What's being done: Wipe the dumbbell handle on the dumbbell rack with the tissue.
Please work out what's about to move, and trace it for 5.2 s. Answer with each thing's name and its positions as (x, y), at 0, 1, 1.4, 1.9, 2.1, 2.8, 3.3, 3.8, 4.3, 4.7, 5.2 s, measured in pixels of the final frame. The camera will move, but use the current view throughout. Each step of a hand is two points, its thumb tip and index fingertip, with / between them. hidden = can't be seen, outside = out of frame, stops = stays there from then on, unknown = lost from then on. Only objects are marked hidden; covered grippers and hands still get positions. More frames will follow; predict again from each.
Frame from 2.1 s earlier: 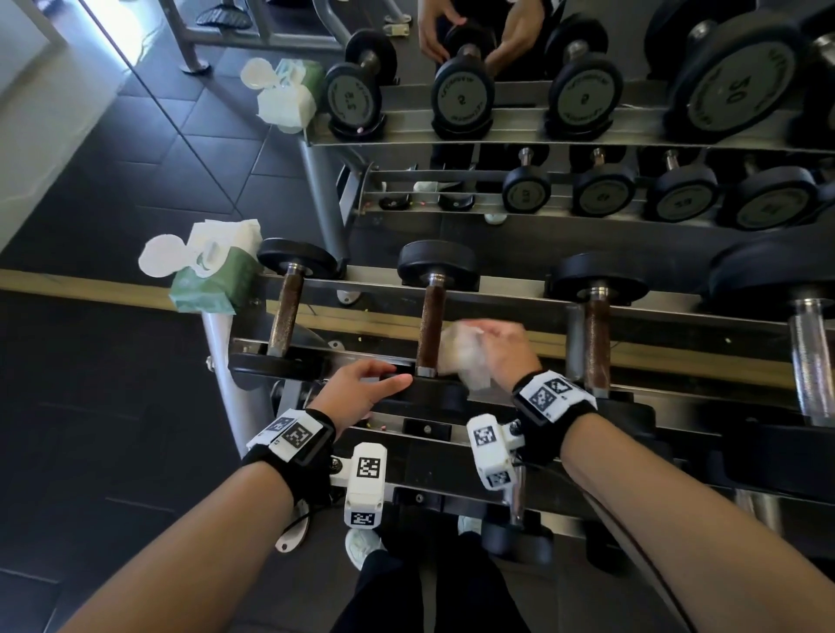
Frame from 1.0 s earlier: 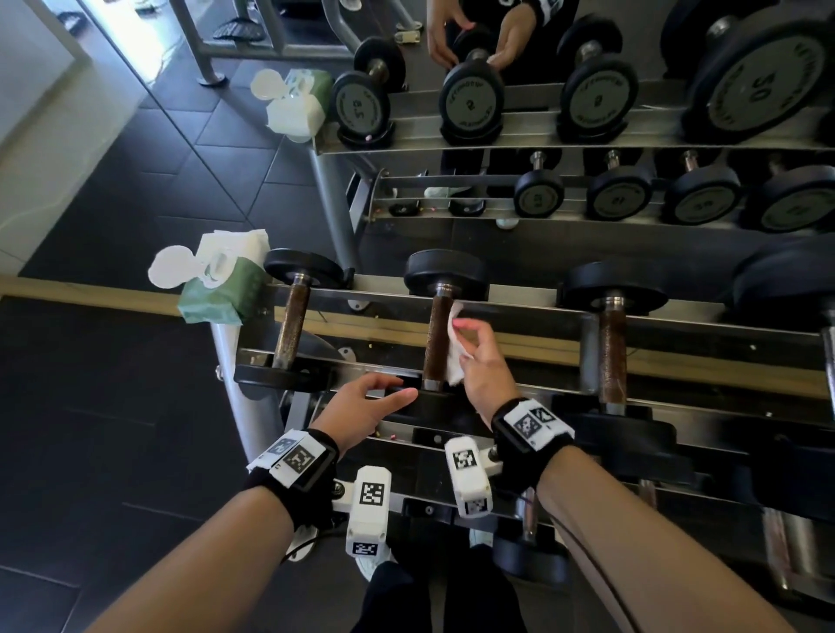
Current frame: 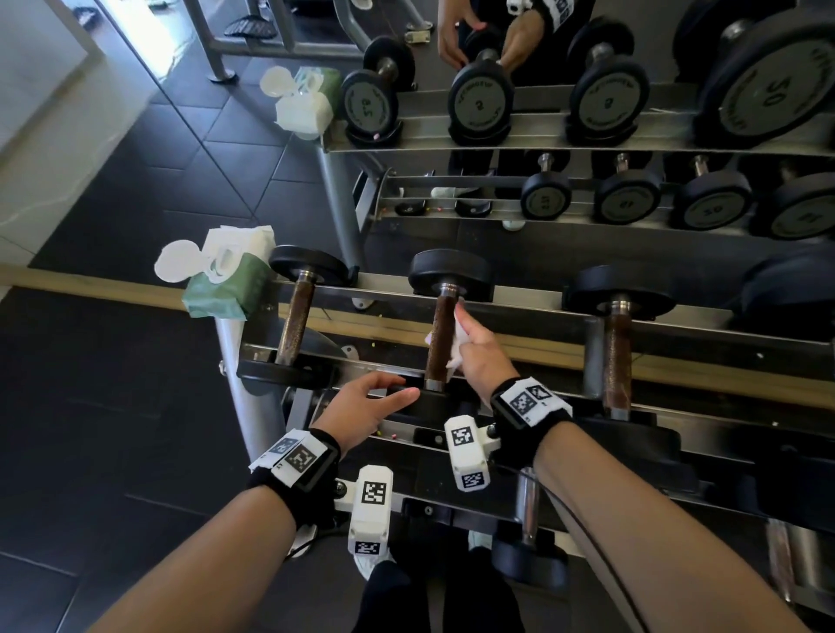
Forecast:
white tissue: (455, 345) (464, 367) (459, 364) (459, 371) (466, 367) (458, 354) (478, 361) (462, 354) (461, 363) (463, 353) (480, 348)
right hand: (457, 340)/(445, 304) (479, 379)/(465, 334) (471, 375)/(459, 325) (469, 373)/(456, 332) (478, 371)/(471, 334) (467, 368)/(445, 335) (493, 372)/(485, 332) (458, 352)/(457, 326) (467, 357)/(447, 330) (469, 339)/(455, 315) (494, 335)/(485, 323)

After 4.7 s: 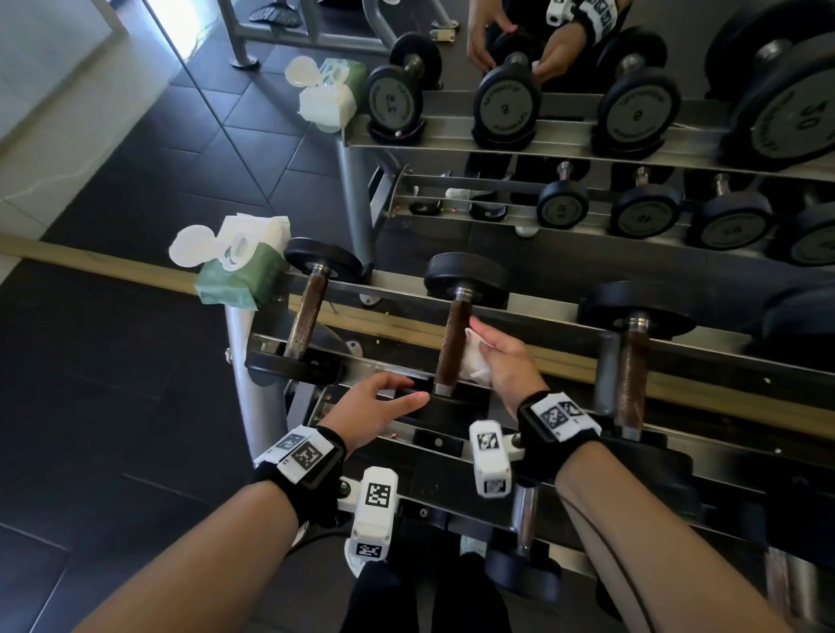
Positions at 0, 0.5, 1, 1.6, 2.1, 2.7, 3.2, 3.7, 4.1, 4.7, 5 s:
white tissue: (475, 359) (492, 356) (484, 373) (484, 380) (473, 384) (486, 315) (470, 313) (435, 349) (430, 358) (437, 330) (442, 349)
left hand: (426, 398)/(418, 385) (425, 397)/(419, 384) (423, 398)/(417, 384) (423, 400)/(416, 385) (426, 398)/(418, 387) (488, 374)/(477, 318) (458, 339)/(455, 336) (439, 347)/(434, 335) (417, 365)/(398, 339) (415, 399)/(398, 381) (414, 396)/(398, 377)
right hand: (482, 346)/(469, 321) (507, 344)/(499, 331) (502, 365)/(486, 349) (494, 367)/(472, 354) (477, 376)/(459, 361) (513, 299)/(494, 295) (481, 336)/(480, 299) (450, 320)/(454, 324) (444, 353)/(447, 346) (448, 327)/(432, 329) (454, 351)/(432, 362)

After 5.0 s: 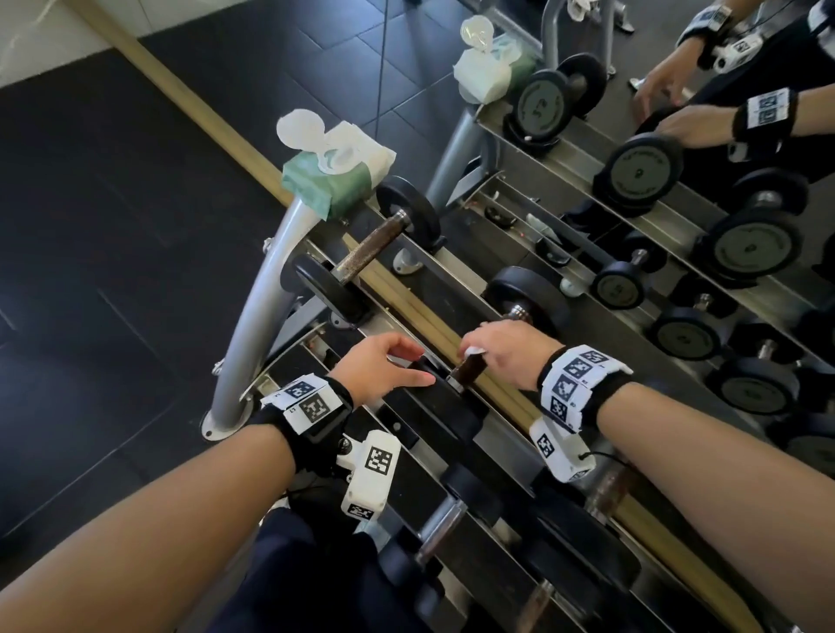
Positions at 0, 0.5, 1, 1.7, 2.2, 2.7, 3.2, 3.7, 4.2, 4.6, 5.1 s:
white tissue: (475, 351) (476, 355) (480, 356) (488, 378) (641, 424) (637, 460) (634, 469) (622, 486) (609, 490) (614, 484) (624, 504)
left hand: (432, 378)/(424, 353) (432, 378)/(424, 353) (430, 379)/(421, 358) (432, 380)/(421, 360) (554, 435)/(547, 415) (612, 524)/(571, 487) (603, 521)/(575, 491) (599, 518)/(564, 483) (597, 516)/(560, 483) (595, 515)/(560, 482) (599, 517)/(566, 488)
right hand: (485, 359)/(459, 358) (490, 365)/(462, 353) (490, 370)/(464, 349) (489, 377)/(486, 381) (647, 420)/(642, 421) (654, 471)/(632, 448) (645, 512)/(605, 490) (643, 534)/(585, 502) (656, 529)/(596, 496) (672, 531)/(607, 494) (677, 529)/(620, 496)

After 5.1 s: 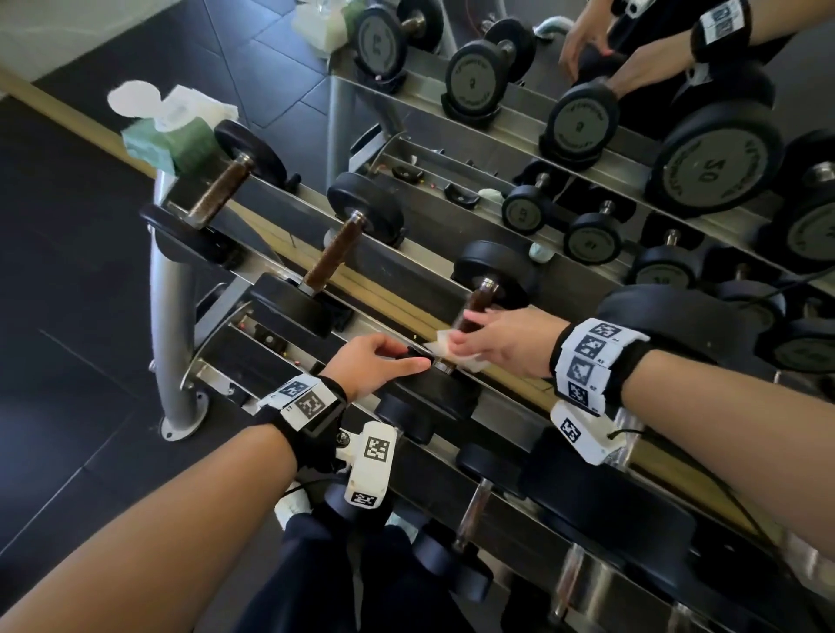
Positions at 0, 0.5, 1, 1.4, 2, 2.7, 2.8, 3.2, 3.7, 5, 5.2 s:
white tissue: (453, 350) (513, 338) (488, 312) (459, 360) (464, 353) (475, 363) (491, 339) (488, 327) (495, 337) (490, 325) (477, 343)
right hand: (497, 357)/(451, 345) (531, 326)/(517, 327) (484, 319)/(483, 301) (465, 377)/(444, 373) (467, 368)/(448, 360) (478, 350)/(466, 345) (493, 335)/(480, 327) (488, 315)/(478, 311) (500, 335)/(487, 318) (488, 328)/(489, 306) (471, 338)/(466, 327)

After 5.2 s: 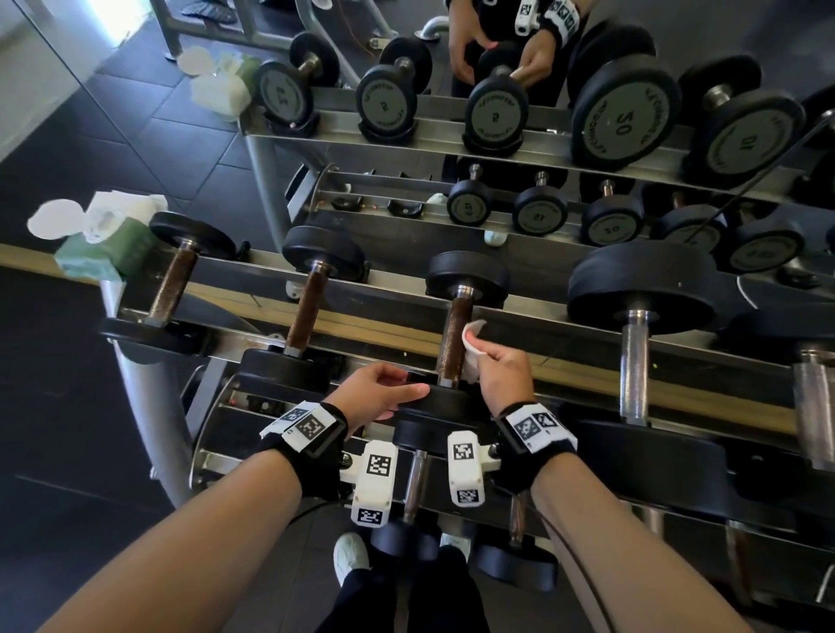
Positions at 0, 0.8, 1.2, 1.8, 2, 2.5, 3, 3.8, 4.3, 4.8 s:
white tissue: (472, 348) (448, 356) (411, 340) (441, 328) (437, 345) (439, 334) (438, 315) (434, 316) (432, 361) (421, 368)
left hand: (426, 389)/(411, 377) (448, 347)/(448, 337) (407, 327)/(410, 326) (441, 332)/(449, 322) (429, 345)/(441, 337) (435, 335)/(443, 326) (432, 312)/(441, 303) (430, 306)/(442, 296) (429, 360)/(446, 362) (413, 362)/(432, 357)
right hand: (465, 345)/(457, 336) (459, 347)/(464, 341) (471, 377)/(474, 362) (467, 403)/(468, 386) stops

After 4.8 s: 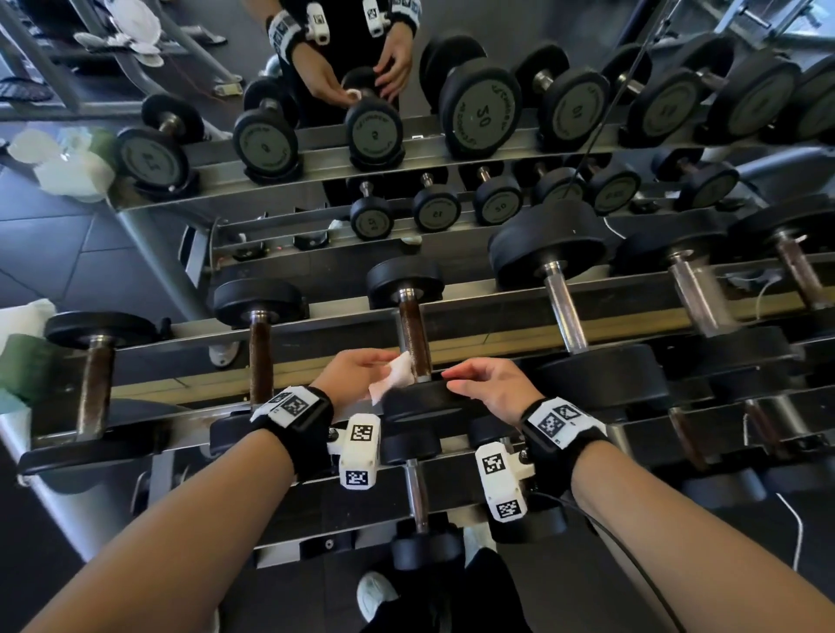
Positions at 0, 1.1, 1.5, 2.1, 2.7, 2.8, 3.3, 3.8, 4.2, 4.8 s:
white tissue: (393, 376) (528, 315) (534, 301) (540, 330) (555, 344) (560, 348) (535, 312) (548, 339) (541, 303) (543, 307)
left hand: (384, 373)/(399, 363) (521, 315)/(522, 304) (531, 295)/(534, 283) (542, 320)/(554, 311) (566, 344)/(570, 340) (561, 349)/(573, 344) (532, 302)/(524, 292) (547, 336)/(553, 329) (538, 297)/(537, 287) (542, 305)/(542, 294)
right hand: (448, 387)/(443, 378) (625, 349)/(616, 342) (634, 348)/(619, 345) stops

